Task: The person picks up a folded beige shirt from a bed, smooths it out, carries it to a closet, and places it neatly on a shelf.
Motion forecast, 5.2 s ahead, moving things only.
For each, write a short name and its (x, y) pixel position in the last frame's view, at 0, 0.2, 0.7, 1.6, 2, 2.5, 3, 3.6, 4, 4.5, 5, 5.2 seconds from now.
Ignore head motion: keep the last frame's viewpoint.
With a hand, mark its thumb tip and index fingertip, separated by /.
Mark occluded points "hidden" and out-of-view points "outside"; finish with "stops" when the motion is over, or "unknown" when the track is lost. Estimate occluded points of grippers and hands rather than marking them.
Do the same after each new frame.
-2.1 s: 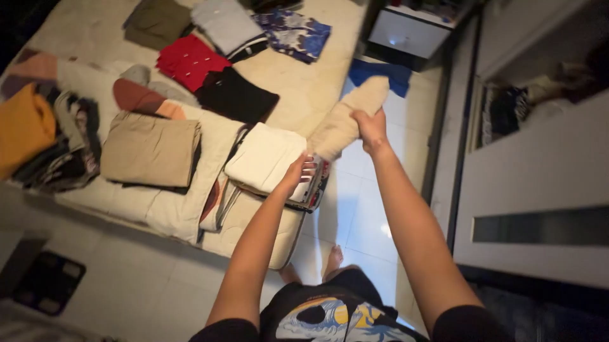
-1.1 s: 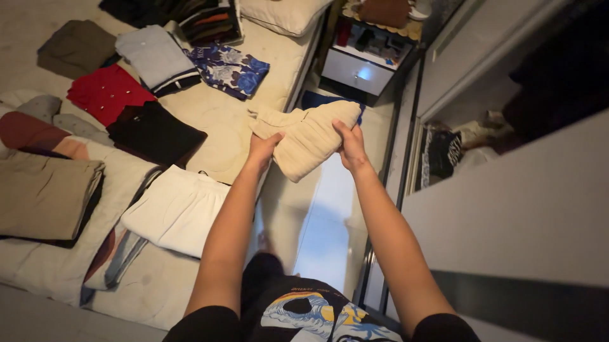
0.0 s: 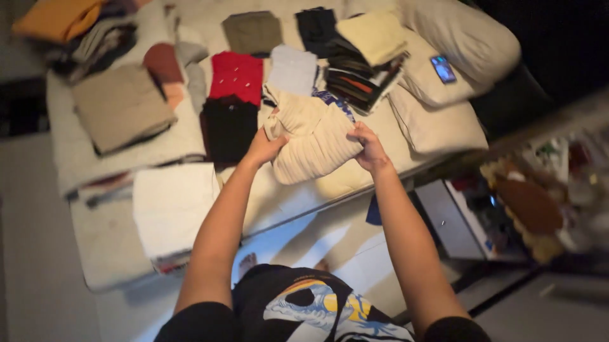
beige collared shirt: (312, 138) (309, 142) (292, 158) (282, 152) (286, 161) (286, 163) (288, 154) (283, 131) (284, 134) (283, 132) (287, 152) (288, 151)
left hand: (294, 133)/(282, 117) (291, 145)/(275, 122) (277, 170)/(257, 139) (271, 160)/(260, 135) (271, 168)/(253, 154) (274, 167)/(261, 161) (281, 154)/(270, 147) (272, 136)/(256, 122) (273, 140)/(265, 124) (268, 150)/(267, 139) (268, 195)/(278, 192) (277, 172)/(280, 171)
right hand: (350, 133)/(353, 131) (334, 124)/(331, 120) (316, 155)/(307, 132) (294, 147)/(297, 135) (310, 164)/(314, 150) (301, 164)/(308, 155) (293, 154)/(299, 146) (299, 137)/(301, 123) (296, 141)/(296, 123) (293, 149)/(298, 147) (313, 191)/(305, 184) (301, 171)/(298, 170)

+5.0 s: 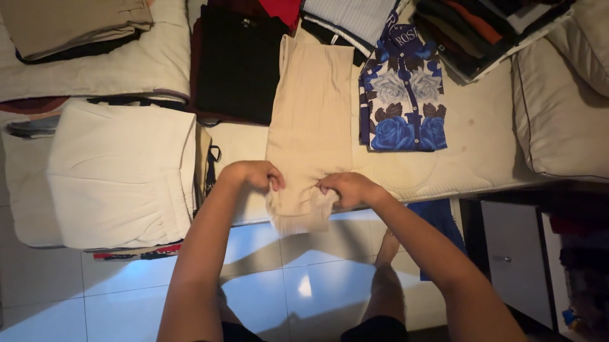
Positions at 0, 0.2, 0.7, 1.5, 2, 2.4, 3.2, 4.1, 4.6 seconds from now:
beige collared shirt: (309, 131) (310, 128) (309, 132) (311, 141) (307, 134) (308, 146) (312, 132) stops
left hand: (262, 193)/(280, 189) (284, 161)/(290, 158) (290, 177)/(292, 173) (283, 178)/(270, 161) (285, 148)/(266, 135) (276, 155)/(270, 151) (284, 64)/(279, 60) (308, 60)/(281, 37) (310, 88)/(292, 64)
right hand: (333, 206)/(324, 193) (323, 169)/(319, 164) (323, 170)/(320, 168) (325, 179)/(330, 165) (328, 151)/(342, 142) (330, 154)/(337, 149) (339, 74)/(347, 70) (320, 76)/(336, 54) (328, 100)/(339, 81)

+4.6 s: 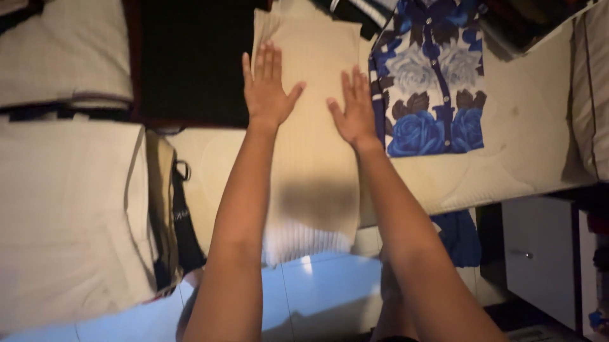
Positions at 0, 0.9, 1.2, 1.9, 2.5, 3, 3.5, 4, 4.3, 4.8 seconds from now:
beige collared shirt: (311, 138) (306, 160) (304, 159) (308, 167) (306, 157) (312, 84) (310, 116) (307, 155) (308, 160) (307, 166)
left hand: (304, 82)/(277, 47) (295, 191)/(301, 164) (261, 201)/(239, 173) (256, 231)/(261, 202) (245, 205)/(249, 176) (255, 124)/(239, 94) (280, 167)/(259, 146) (281, 165)/(255, 141) (273, 172)/(273, 149) (273, 193)/(249, 130)
right hand: (330, 98)/(345, 71) (303, 195)/(306, 165) (328, 199)/(351, 174) (355, 226)/(365, 193) (379, 220)/(366, 180) (358, 120)/(382, 97) (339, 171)/(348, 151) (345, 159)/(367, 135) (341, 169)/(346, 154) (338, 203)/(345, 208)

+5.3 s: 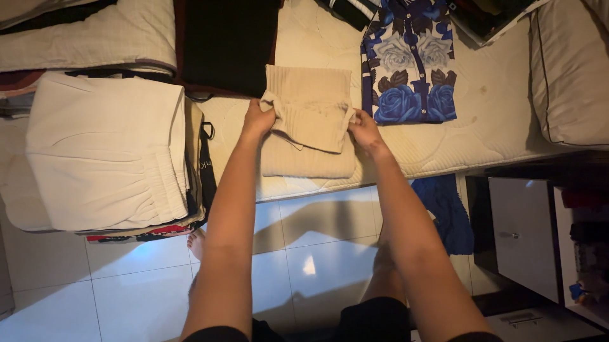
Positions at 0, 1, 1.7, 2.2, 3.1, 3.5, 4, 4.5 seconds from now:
beige collared shirt: (308, 123) (306, 122) (309, 114) (307, 104) (302, 106) stops
left hand: (288, 103)/(268, 103) (280, 112)/(265, 116) (284, 105)/(277, 93) (286, 84)/(273, 67) (305, 118)/(295, 94) (284, 106)/(289, 95) (290, 69)/(281, 78) (273, 63)/(270, 59)
right hand: (342, 124)/(348, 109) (335, 123)/(351, 106) (335, 101)/(341, 94) (336, 73)/(347, 69) (310, 123)/(317, 100) (300, 95)/(307, 85) (286, 75)/(291, 75) (283, 105)/(283, 95)

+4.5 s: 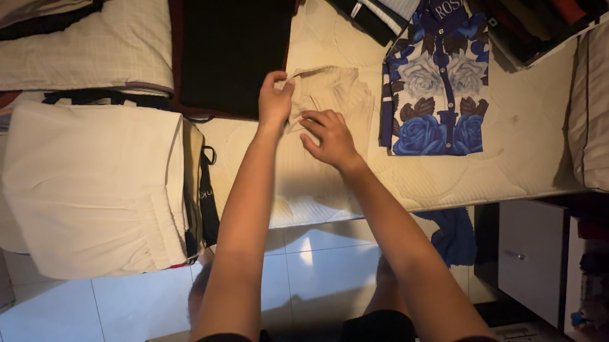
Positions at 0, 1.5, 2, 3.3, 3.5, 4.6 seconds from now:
left hand: (291, 84)/(287, 77) (317, 70)/(321, 60) (358, 127)/(359, 120) (320, 110)/(318, 89) (308, 118)/(301, 91) (298, 157)/(290, 132)
right hand: (301, 135)/(301, 123) (349, 94)/(369, 80) (358, 98)/(360, 95) (337, 98)/(356, 76) (341, 116)/(370, 89) (348, 162)/(364, 140)

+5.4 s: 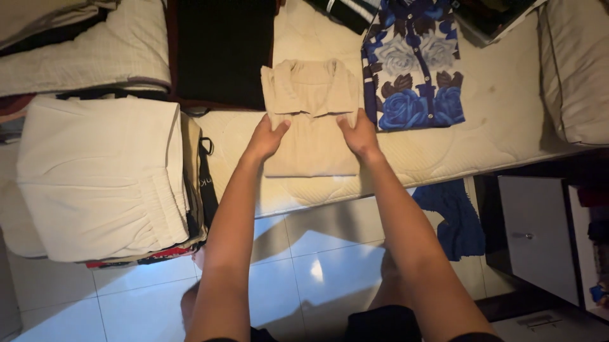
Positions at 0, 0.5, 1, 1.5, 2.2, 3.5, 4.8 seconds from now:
beige collared shirt: (311, 120) (316, 133) (315, 124) (313, 126) (314, 138) (195, 229) outside
left hand: (290, 120)/(281, 113) (278, 108)/(267, 105) (269, 87)/(265, 87) (309, 125)/(290, 98) (300, 197)/(314, 166) (109, 261)/(120, 219) outside
right hand: (336, 117)/(352, 109) (354, 102)/(363, 89) (357, 86)/(364, 71) (316, 115)/(329, 87) (330, 199)/(324, 169) (275, 251)/(251, 203) (47, 239)/(18, 213)

